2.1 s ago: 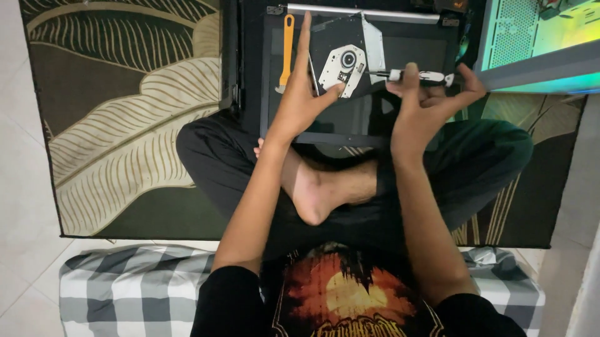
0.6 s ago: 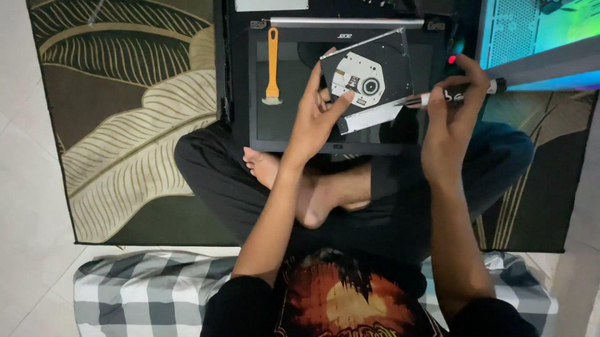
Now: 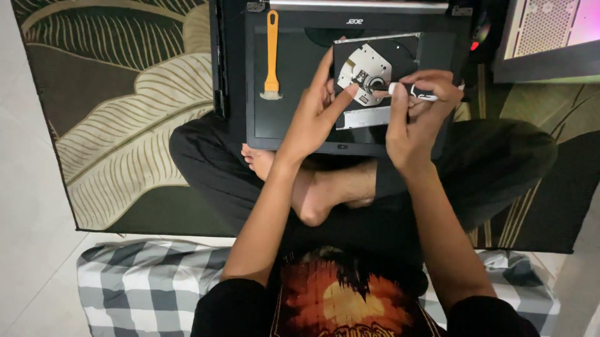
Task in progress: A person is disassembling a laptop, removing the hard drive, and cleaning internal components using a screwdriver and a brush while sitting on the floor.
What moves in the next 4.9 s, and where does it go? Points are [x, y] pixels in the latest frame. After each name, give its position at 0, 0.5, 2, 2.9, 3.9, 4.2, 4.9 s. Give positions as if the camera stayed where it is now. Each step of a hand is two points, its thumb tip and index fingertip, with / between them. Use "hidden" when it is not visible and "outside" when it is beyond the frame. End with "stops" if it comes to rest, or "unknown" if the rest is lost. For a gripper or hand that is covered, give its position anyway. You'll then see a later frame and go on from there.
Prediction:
laptop optical drive: [377, 81] [375, 80] [367, 92] [358, 92] [358, 93] [367, 91] [372, 92]
black and white screwdriver: [418, 92] [419, 93] [393, 77] [365, 82] [379, 73] [427, 63] [456, 72]
left hand: [354, 92]/[338, 45] [353, 92]/[337, 44] [342, 110]/[342, 86] [336, 105]/[343, 84] [335, 102]/[338, 87] [342, 105]/[346, 83] [350, 141]/[356, 78]
right hand: [396, 88]/[421, 82] [390, 90]/[412, 84] [370, 97]/[373, 78] [362, 97]/[365, 58] [364, 91]/[397, 46] [395, 79]/[469, 44] [427, 78]/[512, 53]

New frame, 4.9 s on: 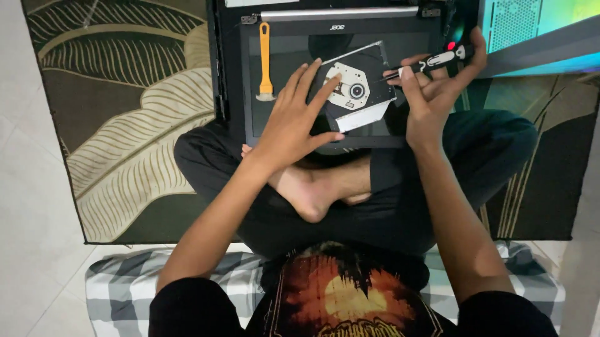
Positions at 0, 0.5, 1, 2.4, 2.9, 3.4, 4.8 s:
laptop optical drive: [356, 88] [363, 94] [364, 92] [370, 97] [370, 89] [365, 95] [371, 84]
black and white screwdriver: [431, 63] [429, 52] [426, 41] [329, 22] stops
orange-handled brush: [265, 62] [265, 62] [265, 62] [374, 57] [375, 51] [376, 47] [387, 24]
left hand: [340, 137]/[339, 76] [355, 143]/[326, 93] [365, 132]/[348, 64] [368, 135]/[348, 58] [366, 132]/[339, 50] [363, 130]/[337, 52] [366, 124]/[352, 43]
right hand: [407, 71]/[477, 39] [405, 64]/[484, 34] [407, 65]/[443, 28] [401, 90]/[385, 37] [379, 96]/[383, 99] [380, 60]/[372, 54] [370, 31]/[375, 40]

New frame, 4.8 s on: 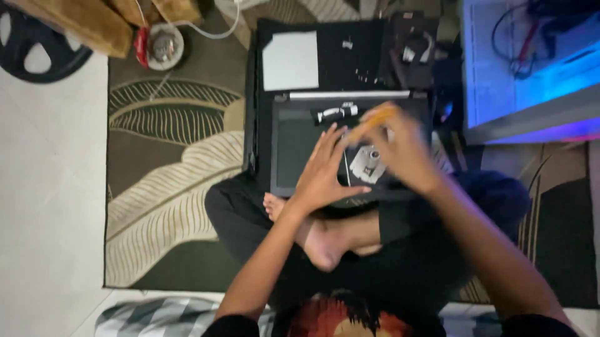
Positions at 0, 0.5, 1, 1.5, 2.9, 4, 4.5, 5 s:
laptop optical drive: [368, 163] [377, 152] [365, 162] [371, 159] [365, 161] [352, 177] [370, 185] [373, 185]
orange-handled brush: [372, 123] [285, 138] stops
silver metal cover plate: [291, 61] [291, 61] [271, 69] [271, 68] [417, 181] [384, 198] [374, 195] [364, 198]
left hand: [367, 194]/[352, 134] [367, 190]/[357, 149] [370, 191]/[362, 147] [367, 188]/[360, 143] [374, 184]/[339, 140] [316, 170]/[348, 187] [334, 177]/[363, 160] [355, 189]/[357, 165]
right hand: [363, 126]/[367, 132] [277, 142]/[272, 111] [282, 85]/[278, 40] [293, 45]/[294, 37] [434, 192]/[440, 175] [423, 194]/[428, 171] [417, 189]/[419, 169] [404, 185]/[409, 168]

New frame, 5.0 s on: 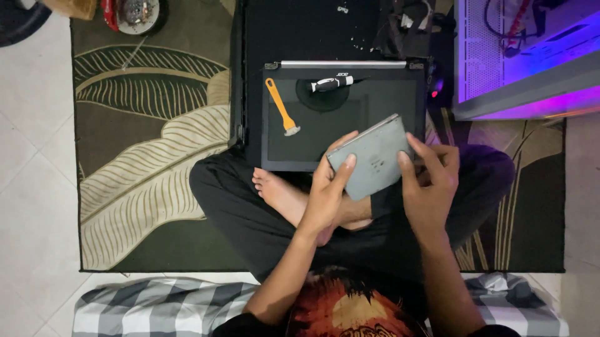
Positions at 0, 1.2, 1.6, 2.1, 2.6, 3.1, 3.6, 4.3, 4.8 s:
laptop optical drive: [369, 155] [339, 198] [338, 215] [326, 191] [337, 180] [341, 176] [335, 192] [315, 181] [278, 209]
silver metal cover plate: [371, 158] [340, 198] [338, 216] [327, 191] [337, 181] [341, 176] [335, 193] [315, 181] [278, 209]
left hand: [352, 159]/[353, 134] [319, 192]/[326, 183] [319, 209]/[325, 198] [301, 191]/[304, 181] [315, 195]/[314, 194] [322, 194]/[318, 171] [317, 191]/[320, 178] [289, 196]/[299, 183] [241, 193]/[266, 188]
right hand: [402, 156]/[408, 137] [373, 190]/[364, 191] [369, 195]/[356, 193] [362, 200]/[361, 209] [369, 196]/[356, 194] [364, 199]/[353, 196] [362, 204]/[346, 194] [372, 194]/[359, 194] [335, 95]/[333, 74]

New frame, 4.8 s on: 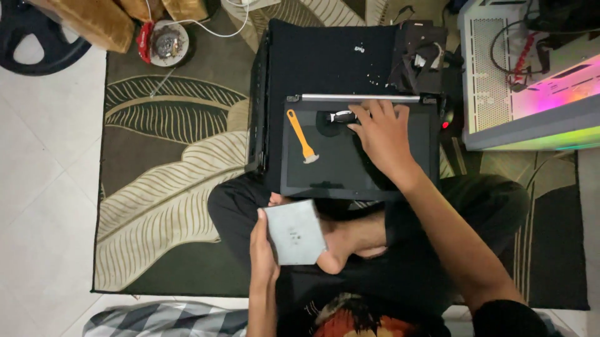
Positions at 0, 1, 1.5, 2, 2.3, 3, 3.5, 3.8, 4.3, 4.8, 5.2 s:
laptop optical drive: [294, 233] [360, 144] [365, 146] stops
black and white screwdriver: [345, 116] [404, 11] [378, 18] [392, 21] [394, 16] [451, 64] [471, 142] [492, 147] [485, 167] [480, 187] [477, 193]
silver metal cover plate: [294, 233] [362, 143] stops
small metal bracket: [359, 49] [359, 49] [359, 49] [359, 49] [359, 49] [365, 88] [342, 65] [351, 63] stops
left hand: [258, 215]/[281, 210] [358, 134]/[339, 108] [364, 132]/[346, 113] [359, 131]/[354, 124] [362, 130]/[357, 123] [359, 90]/[362, 92] [343, 71]/[346, 60] [401, 128]/[409, 121] [399, 176]/[409, 173] [394, 190]/[396, 185] [397, 192]/[399, 187]
right hand: [353, 125]/[353, 105] [393, 24]/outside [376, 32]/outside [384, 33]/outside [386, 30]/outside [436, 77]/[491, 37] [458, 149]/[502, 124] [473, 155]/[537, 130] [464, 176]/[545, 153] [460, 191]/[540, 176] [459, 194]/[532, 188]

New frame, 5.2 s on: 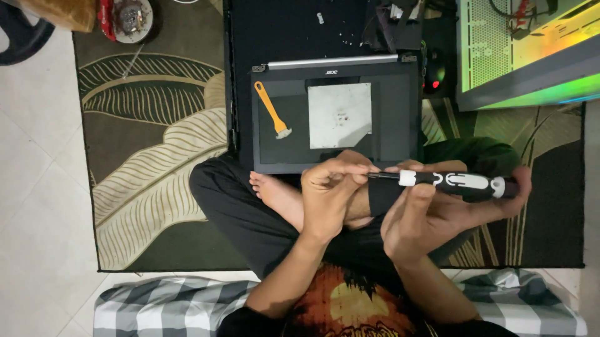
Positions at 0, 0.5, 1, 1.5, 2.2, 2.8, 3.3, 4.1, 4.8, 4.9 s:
black and white screwdriver: [447, 182] [441, 189] [443, 181] [402, 66] [385, 67] [384, 65] [390, 79] [386, 86] [381, 93] [383, 92]
left hand: [366, 176]/[366, 172] [363, 176]/[362, 170] [367, 179]/[363, 145] [367, 121]/[353, 87] [364, 122]/[351, 88] [363, 123]/[351, 90] [349, 116]/[350, 109] [344, 115]/[345, 110] [342, 110]/[343, 107] [340, 109]/[342, 107]
right hand: [430, 180]/[516, 172] [423, 184]/[503, 185] [426, 173]/[512, 174] [390, 73]/[426, 40] [378, 76]/[393, 44] [376, 73]/[391, 38] [379, 86]/[420, 46] [372, 93]/[419, 59] [366, 98]/[414, 65] [370, 96]/[419, 68]

